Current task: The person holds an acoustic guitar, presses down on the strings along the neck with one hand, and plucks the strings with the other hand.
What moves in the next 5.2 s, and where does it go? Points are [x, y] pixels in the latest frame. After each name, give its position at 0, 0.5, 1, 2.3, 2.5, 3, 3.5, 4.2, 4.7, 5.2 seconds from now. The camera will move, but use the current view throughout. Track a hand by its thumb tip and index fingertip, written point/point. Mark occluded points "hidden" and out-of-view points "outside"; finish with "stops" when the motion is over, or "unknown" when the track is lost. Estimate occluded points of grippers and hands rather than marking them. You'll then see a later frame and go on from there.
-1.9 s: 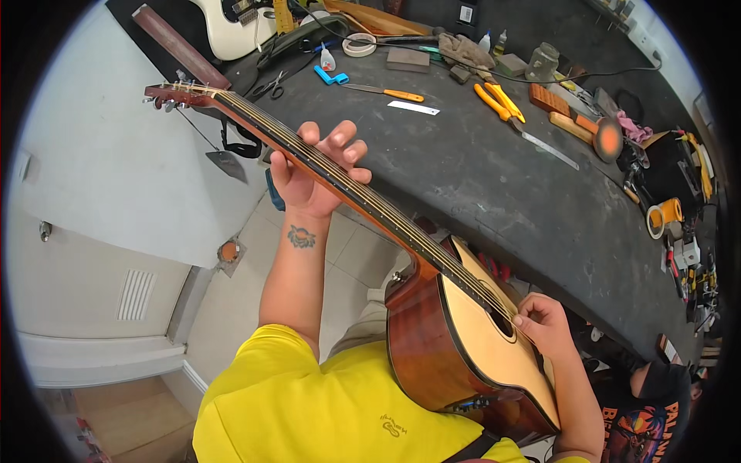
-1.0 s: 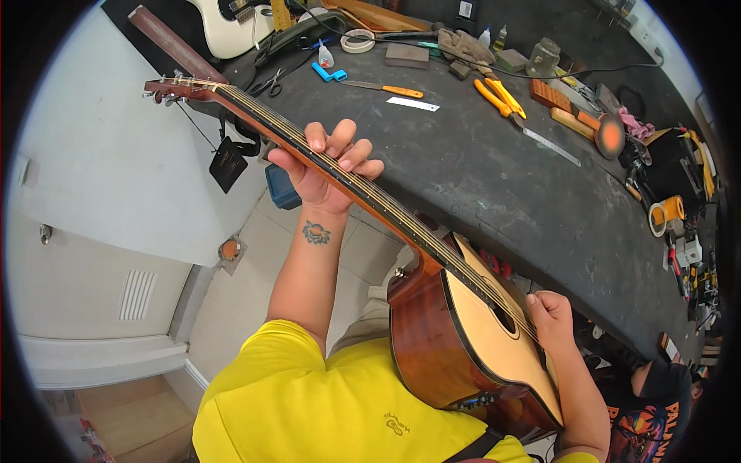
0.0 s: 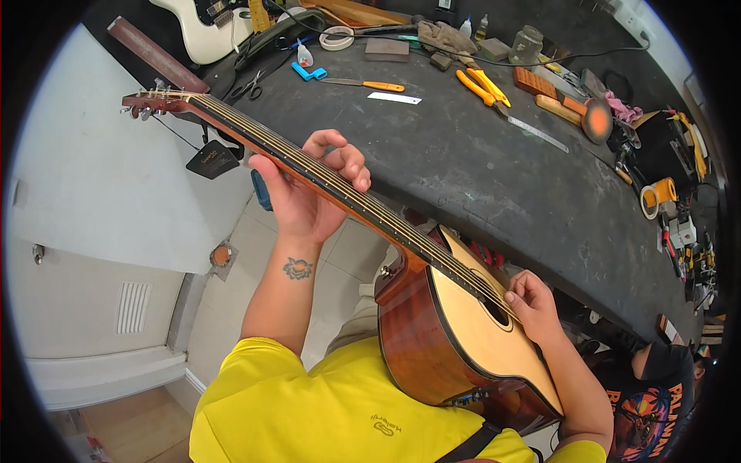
left hand: [246, 159]/[342, 138] [251, 153]/[294, 132] [253, 149]/[292, 133] [242, 148]/[287, 120] [245, 144]/[278, 127] [244, 145]/[286, 120] [239, 147]/[276, 125] [216, 116]/[260, 87] [203, 117]/[228, 112] [201, 120]/[240, 107]
right hand: [508, 293]/[520, 296] [506, 294]/[514, 295] [503, 292]/[509, 292] [511, 288]/[510, 293] [516, 291]/[516, 295] stops

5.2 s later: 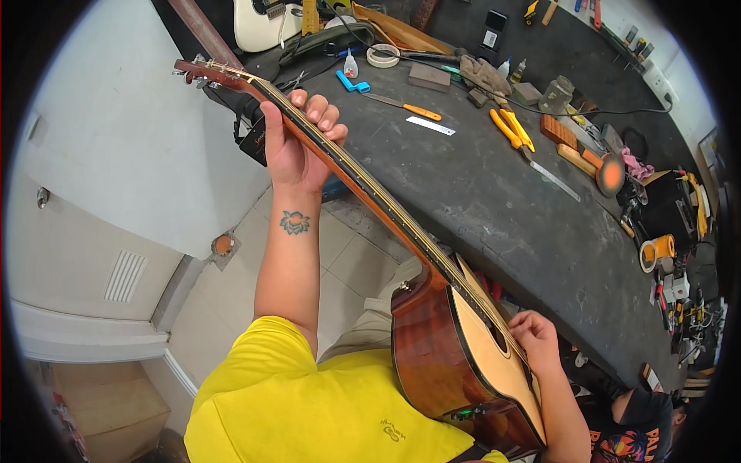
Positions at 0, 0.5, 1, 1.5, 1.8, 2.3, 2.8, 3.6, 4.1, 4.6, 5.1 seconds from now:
left hand: [255, 106]/[298, 103] [305, 120]/[340, 121] [302, 118]/[338, 127] [272, 93]/[295, 100] [266, 97]/[288, 101] [265, 105]/[291, 106] [263, 97]/[298, 107] [271, 76]/[269, 87] [274, 75]/[276, 83] stops
right hand: [516, 330]/[518, 335] [514, 334]/[518, 340] [518, 335]/[523, 340] [515, 332]/[519, 336] [514, 330]/[519, 337] [518, 326]/[521, 333] [518, 334]/[525, 339] [513, 329]/[512, 320] [508, 341]/[521, 336] [505, 335]/[516, 340] [518, 332]/[523, 339]

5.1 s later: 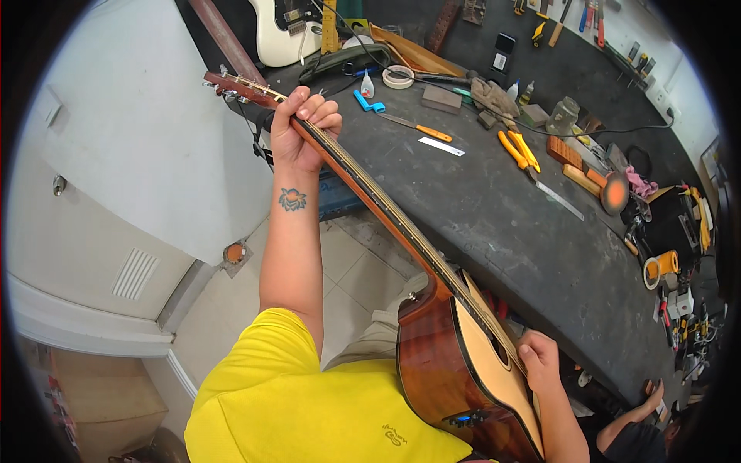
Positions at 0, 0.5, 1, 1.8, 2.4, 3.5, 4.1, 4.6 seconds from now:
left hand: [294, 91]/[297, 98] [292, 94]/[300, 95] [347, 130]/[335, 121] [301, 133]/[321, 117] [297, 137]/[325, 117] [297, 142]/[324, 118] [294, 151]/[306, 122] [301, 150]/[310, 120]

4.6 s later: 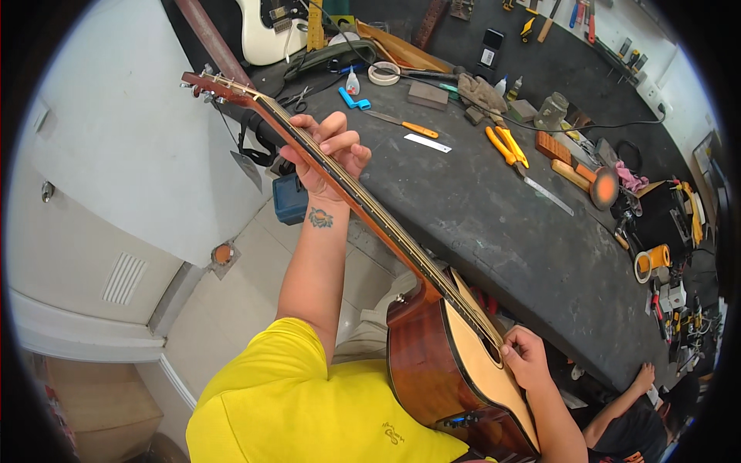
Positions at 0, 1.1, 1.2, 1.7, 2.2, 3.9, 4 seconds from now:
left hand: [285, 153]/[294, 122] [283, 156]/[290, 124] [284, 156]/[291, 124] [291, 162]/[310, 138] [304, 173]/[342, 176] [333, 150]/[331, 156] [332, 150]/[331, 156]
right hand: [499, 348]/[513, 349] [506, 341]/[519, 347] [513, 343]/[521, 349] [505, 342]/[513, 337] [515, 336]/[516, 329] [512, 346]/[520, 348] [514, 355]/[521, 355]

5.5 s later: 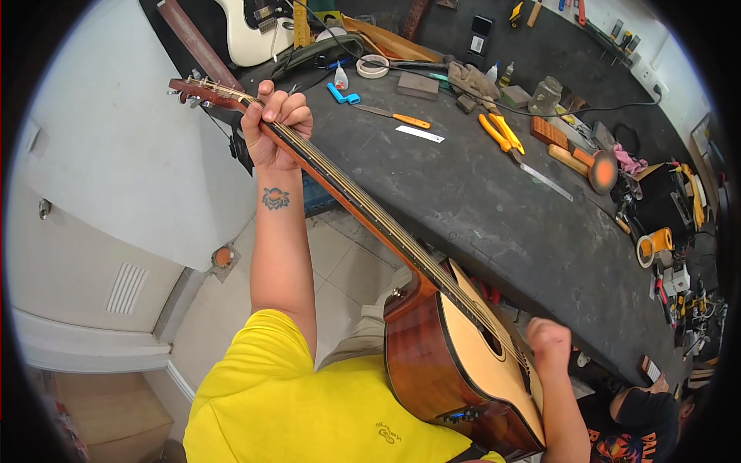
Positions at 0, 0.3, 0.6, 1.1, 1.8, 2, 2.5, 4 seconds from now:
left hand: [251, 105]/[264, 89] [252, 105]/[264, 93] [253, 105]/[263, 97] [248, 108]/[258, 99] [252, 108]/[263, 100] [267, 121]/[274, 94] [303, 126]/[299, 119] [260, 142]/[288, 123]
right hand: [537, 332]/[536, 343] [502, 347]/[518, 344] [514, 334]/[517, 340] [505, 338]/[519, 336] [523, 327]/[524, 336] [507, 337]/[518, 342] [512, 333]/[515, 330] [506, 339]/[525, 341]

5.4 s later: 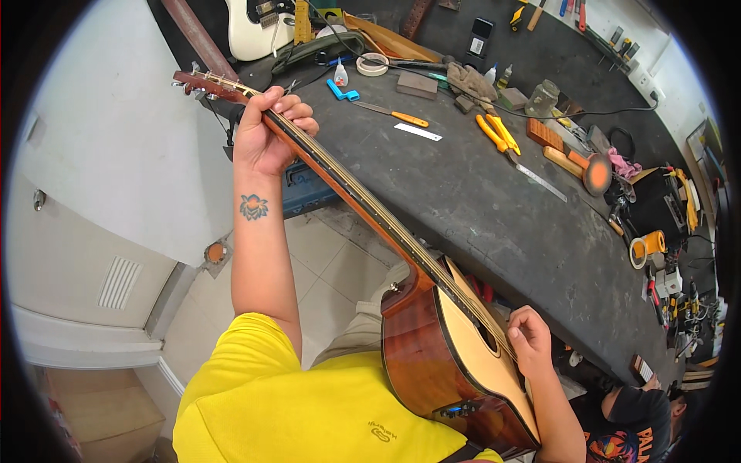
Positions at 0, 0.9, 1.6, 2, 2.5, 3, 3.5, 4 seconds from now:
left hand: [273, 89]/[268, 102] [270, 95]/[267, 106] [270, 95]/[267, 109] [270, 93]/[271, 105] [269, 90]/[277, 111] [270, 92]/[280, 114] [269, 93]/[282, 116] [243, 99]/[273, 103]
right hand: [509, 327]/[514, 327] [506, 328]/[516, 339] [504, 330]/[516, 340] [506, 330]/[512, 331] [508, 343]/[511, 341] [503, 322]/[512, 329] [501, 334]/[515, 344] [505, 330]/[507, 331]

